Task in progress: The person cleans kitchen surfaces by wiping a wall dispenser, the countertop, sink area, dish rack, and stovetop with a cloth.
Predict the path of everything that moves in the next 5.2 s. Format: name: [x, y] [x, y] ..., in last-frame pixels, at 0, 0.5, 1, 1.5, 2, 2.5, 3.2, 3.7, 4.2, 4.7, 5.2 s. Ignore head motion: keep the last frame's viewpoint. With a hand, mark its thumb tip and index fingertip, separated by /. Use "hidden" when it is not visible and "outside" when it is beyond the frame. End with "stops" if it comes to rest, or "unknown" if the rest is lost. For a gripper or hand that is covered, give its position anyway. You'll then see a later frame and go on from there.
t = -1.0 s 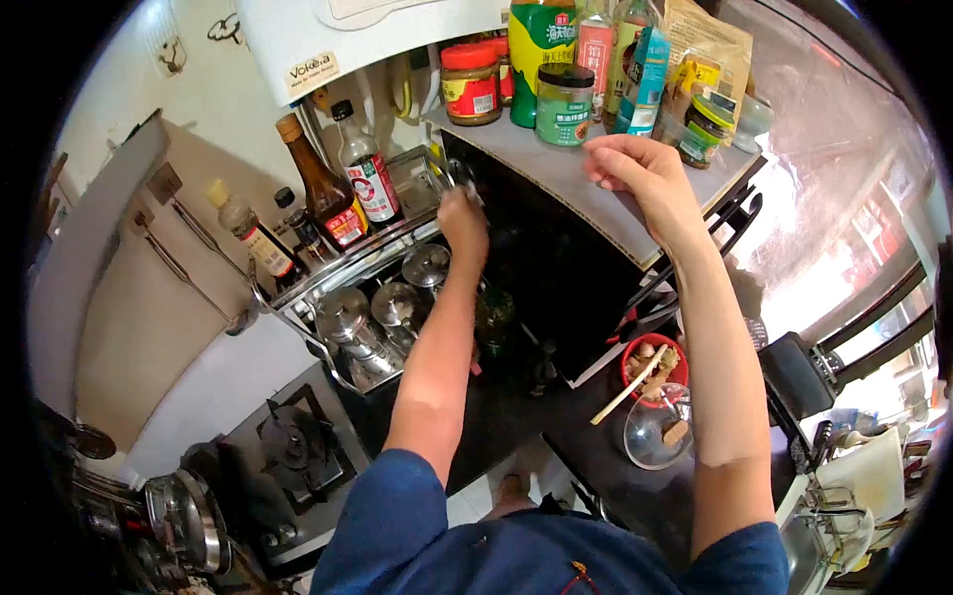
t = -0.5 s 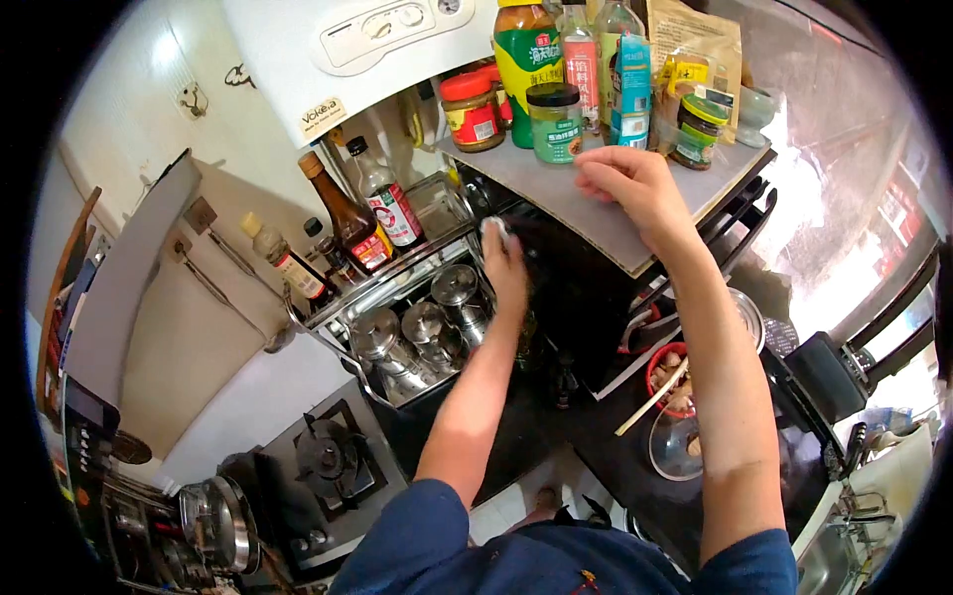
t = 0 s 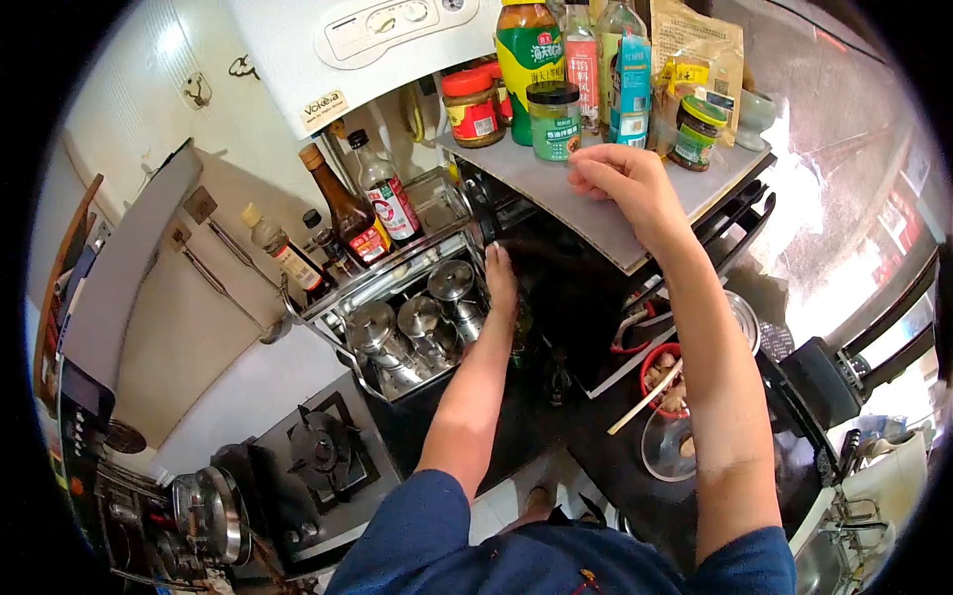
crumpled white wipe: [496, 247] [489, 231] [500, 231] [498, 253] [526, 276] [541, 311] [563, 329] [580, 328] [579, 312] [565, 307] [586, 345]
left hand: [502, 243]/[497, 235] [492, 234]/[485, 214] [497, 227]/[490, 220] [500, 249]/[498, 249] [525, 265]/[518, 263] [532, 295]/[525, 292] [562, 316]/[551, 312] [575, 319]/[568, 318] [566, 312]/[566, 294] [550, 309]/[553, 282] [592, 333]/[587, 324]
right hand: [581, 160]/[571, 157] [581, 162]/[573, 160] [581, 165]/[571, 162] [576, 166]/[569, 168] [582, 163]/[572, 158] [584, 163]/[572, 158] [582, 161]/[572, 156] [586, 159]/[574, 156] [585, 156]/[575, 150] [735, 320]/[725, 311] [713, 458]/[721, 451]

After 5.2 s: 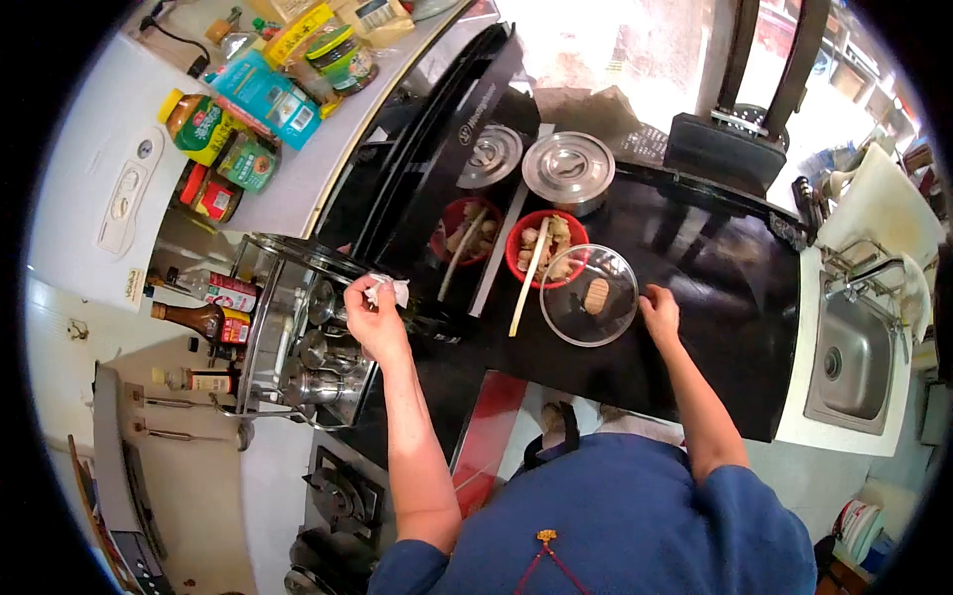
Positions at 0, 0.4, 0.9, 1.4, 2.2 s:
crumpled white wipe: [389, 292] [454, 322] [525, 350] [520, 412] [471, 539]
glass pot lid with wooden knob: [588, 295] [586, 297] [582, 308] [588, 342] [435, 455]
left hand: [385, 278]/[376, 275] [452, 310]/[444, 306] [522, 338]/[518, 333] [512, 408]/[510, 401] [462, 540]/[459, 534]
right hand: [643, 294]/[648, 282] [629, 294]/[633, 290] [617, 276]/[611, 285] [625, 286]/[618, 300] [435, 414]/[441, 417]

